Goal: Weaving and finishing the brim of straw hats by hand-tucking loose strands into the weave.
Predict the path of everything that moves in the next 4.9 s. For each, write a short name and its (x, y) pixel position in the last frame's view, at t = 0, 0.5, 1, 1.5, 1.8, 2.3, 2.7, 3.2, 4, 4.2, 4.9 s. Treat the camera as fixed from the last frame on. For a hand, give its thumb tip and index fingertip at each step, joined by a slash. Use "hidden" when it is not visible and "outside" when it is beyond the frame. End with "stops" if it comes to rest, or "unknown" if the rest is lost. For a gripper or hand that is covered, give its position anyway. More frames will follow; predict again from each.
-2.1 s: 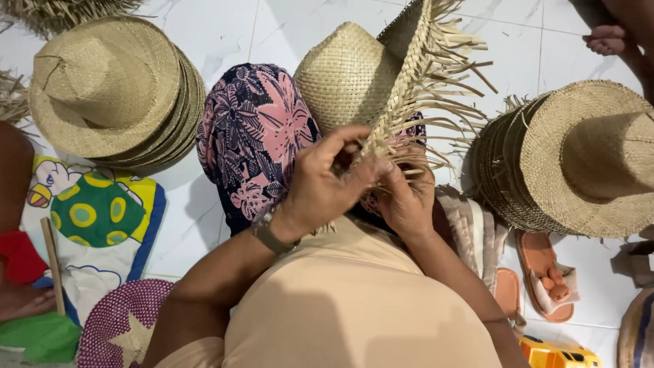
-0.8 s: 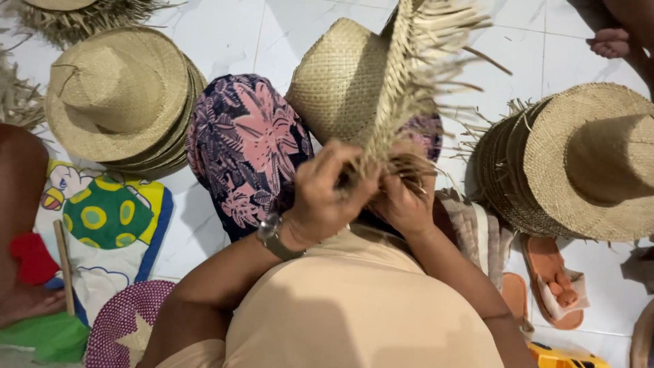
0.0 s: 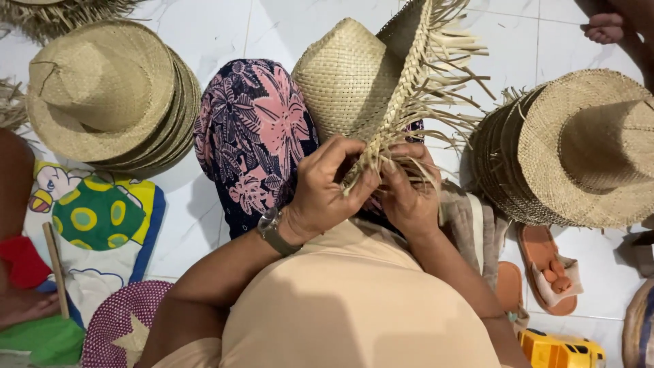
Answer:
left hand: (375, 161)/(369, 152) (372, 135)/(354, 167) (371, 126)/(361, 160) (374, 124)/(369, 154) (372, 122)/(374, 147) (379, 122)/(380, 138) (400, 114)/(390, 128) (381, 105)/(386, 126) (382, 108)/(384, 130) (383, 109)/(384, 130) (390, 120)/(391, 135)
right hand: (388, 170)/(391, 155) (399, 169)/(401, 155) (387, 174)/(382, 165) (380, 160)/(387, 158) (389, 142)/(391, 143) (407, 129)/(412, 124) (402, 144)/(408, 142) (389, 148)/(388, 149) (404, 135)/(400, 131) (396, 147)/(396, 140) (417, 124)/(415, 123)

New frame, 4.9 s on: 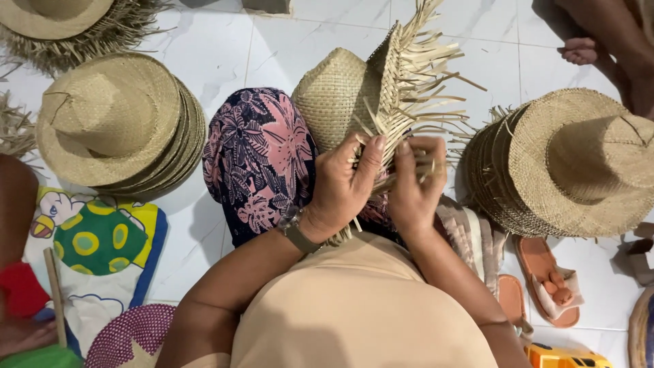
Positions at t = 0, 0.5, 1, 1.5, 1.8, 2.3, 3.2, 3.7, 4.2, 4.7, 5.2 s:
left hand: (379, 140)/(381, 154) (381, 135)/(380, 153) (381, 134)/(383, 153) (395, 135)/(391, 135) (398, 121)/(391, 136) (352, 162)/(350, 189) (371, 145)/(366, 172) (369, 148)/(364, 178) (374, 159)/(372, 181) (391, 173)/(376, 177) (383, 154)/(376, 169)
right hand: (406, 143)/(404, 141) (392, 153)/(391, 153) (398, 150)/(394, 153) (399, 146)/(398, 147) (390, 157)/(391, 151) (379, 186)/(368, 178) (378, 184)/(382, 176) (395, 165)/(396, 166) (396, 176)/(399, 175) (396, 170)/(399, 162) (390, 174)/(401, 154)

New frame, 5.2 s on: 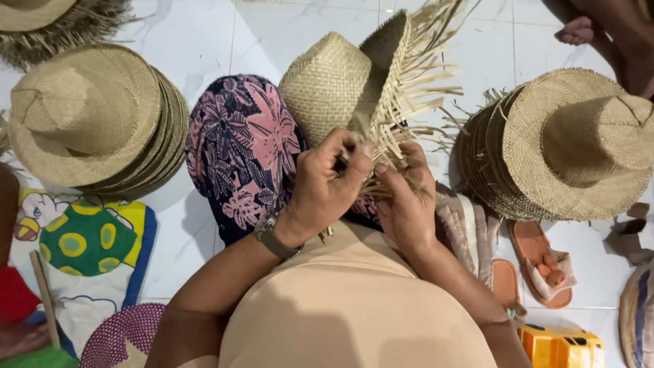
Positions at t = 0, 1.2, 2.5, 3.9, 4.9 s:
unfinished straw hat with fringed brim: (363, 90) (368, 88) (357, 90) (378, 103) (287, 88)
left hand: (370, 143)/(365, 159) (381, 166)/(372, 150) (378, 248)/(400, 213) (363, 238)/(396, 193) (318, 165)/(326, 155)
right hand: (381, 163)/(392, 143) (389, 159)/(395, 154) (439, 130)/(434, 129) (507, 126)/(490, 120) (407, 159)/(408, 161)

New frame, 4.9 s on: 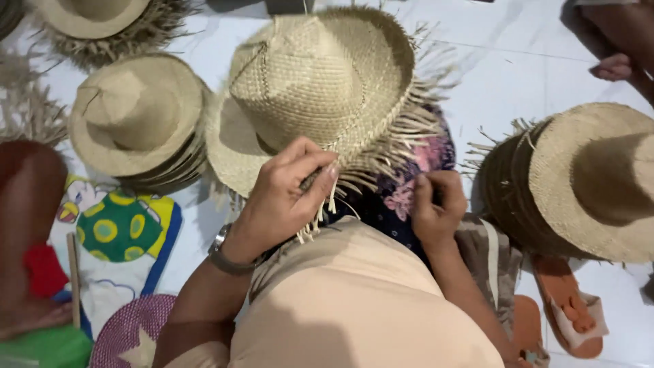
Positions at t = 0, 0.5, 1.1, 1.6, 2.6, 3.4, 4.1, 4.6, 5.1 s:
unfinished straw hat with fringed brim: (315, 100) (285, 114) (291, 107) (312, 102) (312, 96) (313, 93) (312, 90) (311, 97) (309, 96)
left hand: (336, 172)/(345, 164) (331, 180)/(335, 173) (313, 166)/(322, 157) (335, 162)/(346, 158) (337, 147)/(345, 149) (337, 142)/(344, 146) (331, 155)/(336, 146) (334, 148)/(338, 153) (329, 143)/(335, 147)
right hand: (422, 178)/(423, 179) (435, 182)/(434, 187) (342, 181)/(343, 176) (349, 176)/(350, 171) (344, 170)/(343, 164) (345, 168)/(342, 165) (339, 171)/(342, 166) (346, 169)/(342, 166) (334, 183)/(338, 181)

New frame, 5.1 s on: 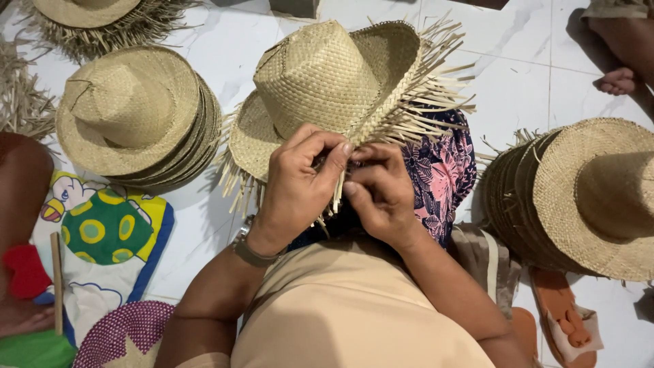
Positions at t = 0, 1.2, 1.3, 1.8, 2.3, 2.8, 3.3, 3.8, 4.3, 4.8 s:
left hand: (346, 145)/(351, 150) (346, 150)/(351, 157) (345, 150)/(350, 157) (333, 162)/(342, 158) (336, 174)/(343, 165) (336, 156)/(346, 161) (336, 155)/(344, 160) (324, 167)/(334, 156) (336, 157)/(342, 160) (350, 143)/(353, 152)
right hand: (346, 185)/(349, 183) (351, 180)/(349, 179) (352, 179)/(349, 179) (340, 181)/(337, 175) (356, 178)/(353, 170) (347, 178)/(343, 173) (344, 181)/(340, 178) (337, 182)/(341, 174) (351, 179)/(346, 171) (359, 169)/(351, 166)

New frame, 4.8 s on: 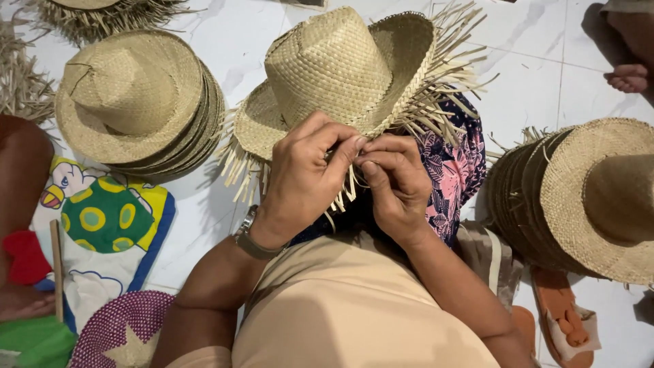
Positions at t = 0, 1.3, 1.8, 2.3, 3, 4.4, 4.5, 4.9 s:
unfinished straw hat with fringed brim: (335, 82) (452, 118) (436, 109) (439, 109) (437, 106) (431, 106) stops
left hand: (359, 137)/(361, 145) (465, 219)/(467, 198) (477, 195)/(476, 184) (473, 173)/(474, 171) (464, 194)/(474, 173) (452, 193)/(462, 173) (453, 192)/(462, 172) (454, 184)/(453, 184)
right hand: (366, 164)/(358, 160) (477, 219)/(491, 208) (473, 200)/(484, 194) (467, 191)/(467, 183) (469, 197)/(487, 184) (462, 202)/(474, 190) (452, 204)/(467, 185) (462, 203)/(456, 194)

